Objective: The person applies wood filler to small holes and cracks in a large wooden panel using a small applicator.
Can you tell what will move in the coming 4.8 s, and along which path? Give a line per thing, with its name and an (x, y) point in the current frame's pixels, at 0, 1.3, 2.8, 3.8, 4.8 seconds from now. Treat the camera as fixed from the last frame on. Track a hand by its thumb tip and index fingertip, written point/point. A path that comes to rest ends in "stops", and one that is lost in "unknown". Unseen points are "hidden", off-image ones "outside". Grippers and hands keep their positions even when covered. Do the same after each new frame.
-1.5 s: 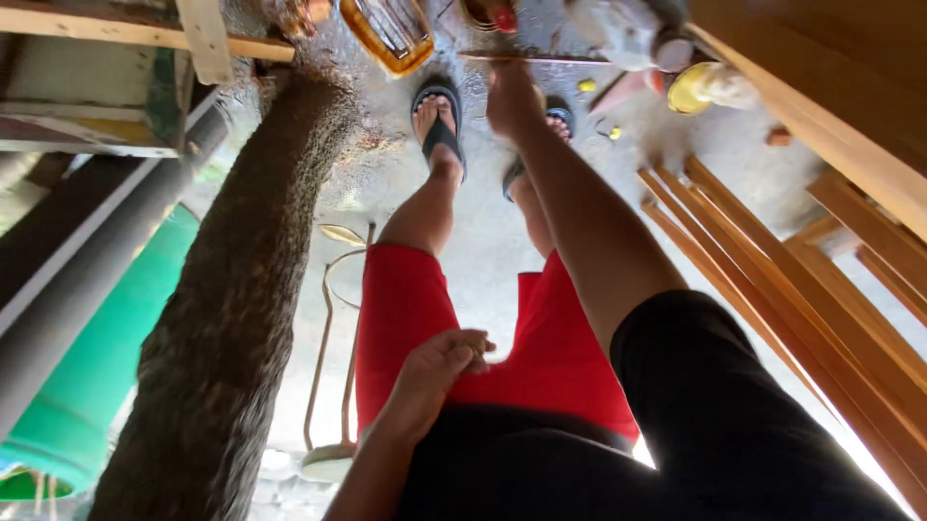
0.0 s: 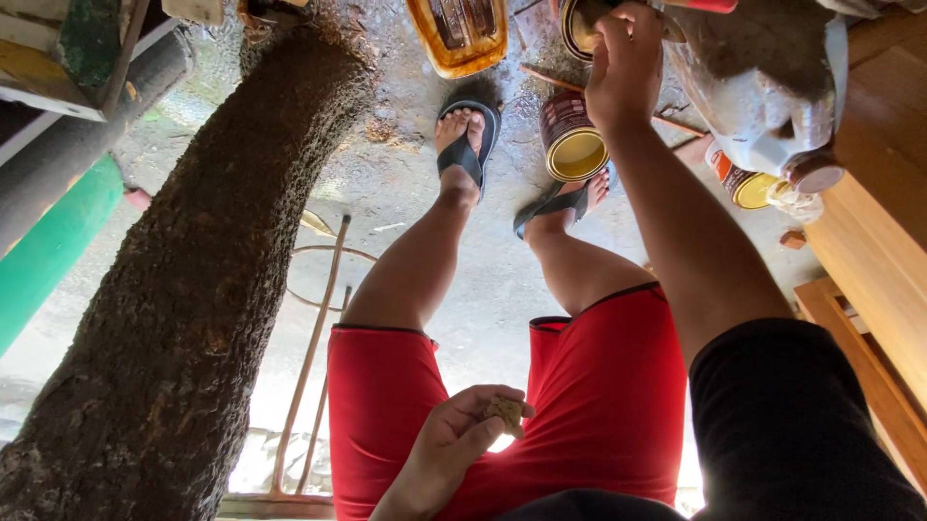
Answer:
lump of brown wood filler: (504, 414) (514, 422) (496, 416) (514, 418) (525, 421)
small flat tan applicator: (591, 20) (601, 92) hidden (609, 48) hidden
left hand: (501, 424)/(522, 397) (508, 433)/(529, 408) (489, 427)/(509, 401) (509, 430)/(530, 403) (520, 434)/(541, 407)
right hand: (601, 45)/(599, 31) (635, 83)/(612, 77) (592, 90)/(598, 73) (594, 58)/(623, 43) (593, 20)/(597, 32)

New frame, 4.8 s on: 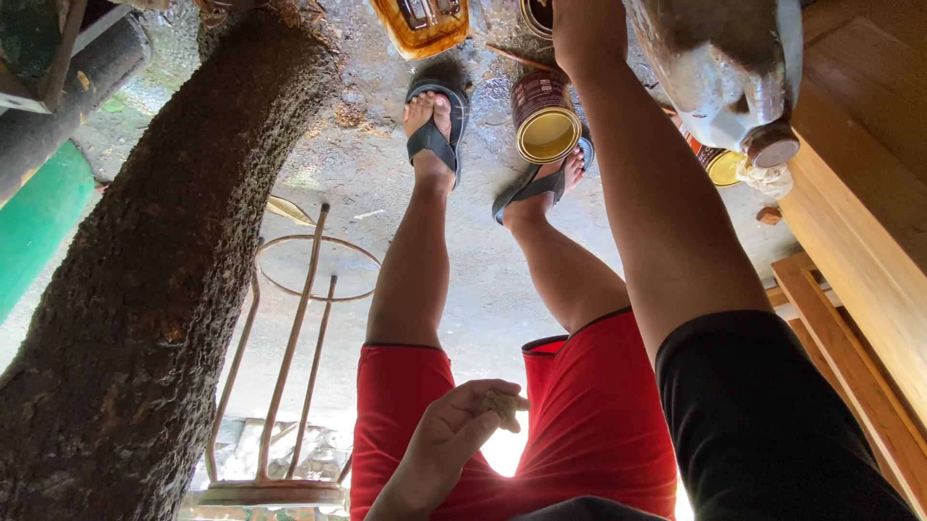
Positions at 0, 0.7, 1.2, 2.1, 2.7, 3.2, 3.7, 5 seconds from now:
lump of brown wood filler: (501, 405) (502, 399) (530, 409) (499, 393) (540, 341) (572, 300) hidden hidden
small flat tan applicator: hidden (581, 62) (567, 72) outside (616, 263) (655, 484) (561, 439) (579, 424)
left hand: (496, 418)/(516, 390) (494, 411)/(511, 387) (524, 421)/(545, 395) (494, 410)/(511, 381) (483, 314)/(476, 294) (573, 319)/(571, 285) (658, 312)/(652, 301) (686, 360)/(683, 358)
right hand: outside/(569, 12) (564, 76)/(599, 78) (567, 93)/(582, 72) outside (562, 239)/(597, 233) (652, 498)/(676, 468) (571, 440)/(561, 433) (583, 430)/(579, 423)

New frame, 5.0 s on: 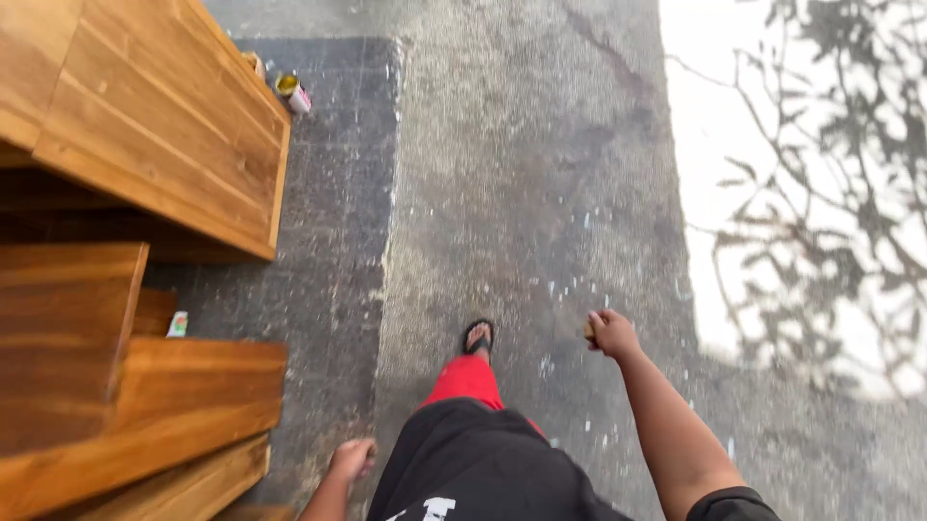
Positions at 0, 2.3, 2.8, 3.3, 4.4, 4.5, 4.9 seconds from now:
left hand: (372, 444)/(374, 451) outside outside outside outside outside outside
right hand: (593, 316)/(592, 325) outside unknown

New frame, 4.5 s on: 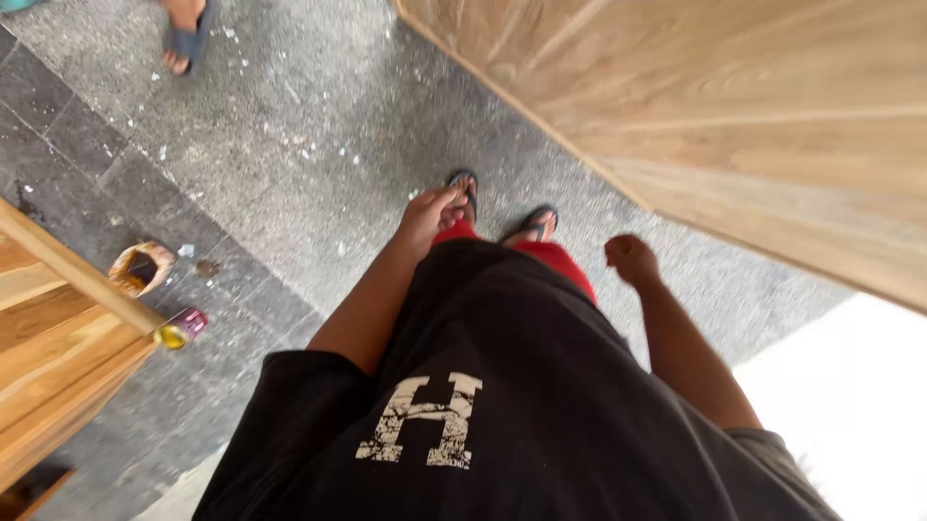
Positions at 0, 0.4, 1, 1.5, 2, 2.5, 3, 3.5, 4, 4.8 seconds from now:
lump of brown wood filler: hidden hidden (445, 203) (439, 184) (450, 188) (492, 237) (537, 299) (480, 292) (432, 349) (472, 400)
left hand: (453, 191)/(455, 193) (449, 203)/(451, 205) (441, 195)/(441, 198) (430, 182)/(438, 183) (446, 183)/(452, 187) (489, 231)/(492, 234) (539, 296)/(537, 295) (477, 287)/(479, 288) (422, 336)/(440, 342) (456, 396)/(481, 393)
right hand: (606, 247)/(610, 244) (598, 270)/(600, 266) (581, 276)/(584, 273) (571, 274)/(576, 271) (579, 295)/(579, 289) (600, 326)/(599, 326) (586, 365)/(583, 362) (572, 424)/(566, 424) (577, 455)/(567, 458) (713, 505)/(704, 495)

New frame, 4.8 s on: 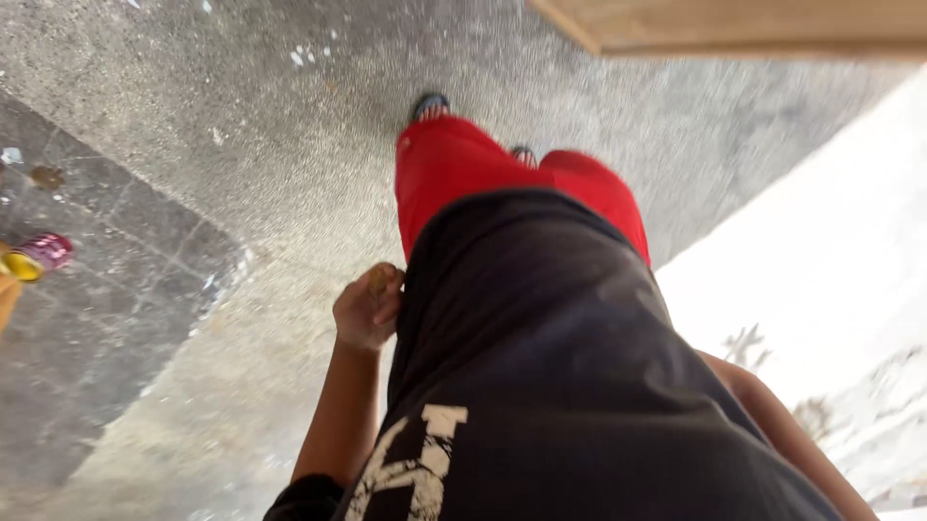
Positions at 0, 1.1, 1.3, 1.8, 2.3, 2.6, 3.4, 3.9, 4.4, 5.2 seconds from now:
lump of brown wood filler: (381, 281) hidden hidden hidden hidden hidden hidden outside outside outside
small flat tan applicator: hidden (568, 242) (564, 244) hidden hidden hidden outside outside outside outside
left hand: (362, 278)/(391, 271) (510, 212)/(521, 206) (507, 216)/(515, 211) (466, 237)/(477, 237) (525, 274)/(525, 268) (775, 281)/(769, 275) outside outside outside outside
right hand: (668, 366)/(659, 359) (561, 236)/(556, 237) (558, 238)/(553, 238) (558, 239)/(559, 241) (682, 277)/(682, 273) (759, 301)/(758, 300) outside outside outside outside

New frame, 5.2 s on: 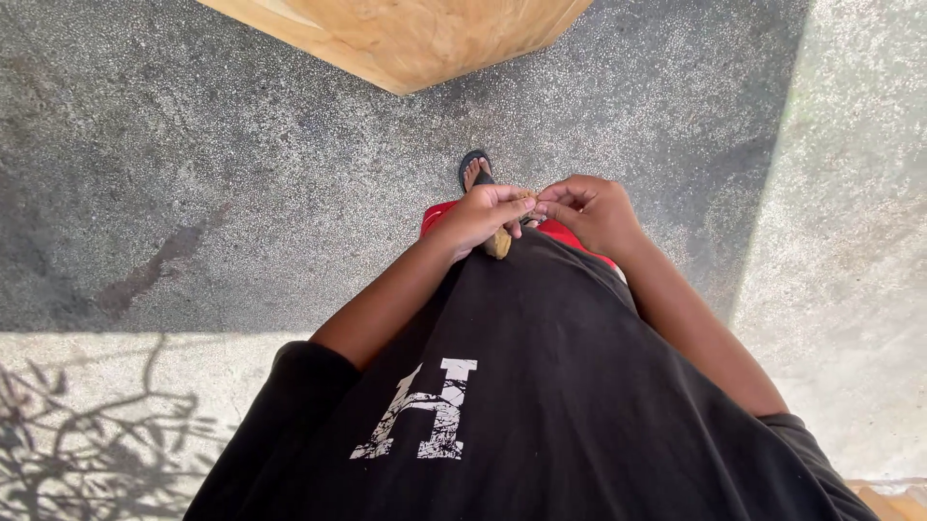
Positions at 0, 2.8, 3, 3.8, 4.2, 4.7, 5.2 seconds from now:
lump of brown wood filler: (527, 197) (488, 147) (488, 147) (492, 125) (516, 106) (498, 73) (473, 66)
small flat tan applicator: (498, 243) (467, 195) (466, 194) (473, 175) (488, 169) (501, 128) outside
left hand: (530, 202)/(535, 198) (480, 144)/(493, 139) (479, 142)/(493, 137) (482, 120)/(498, 117) (499, 113)/(510, 113) (482, 66)/(504, 63) (458, 65)/(477, 60)

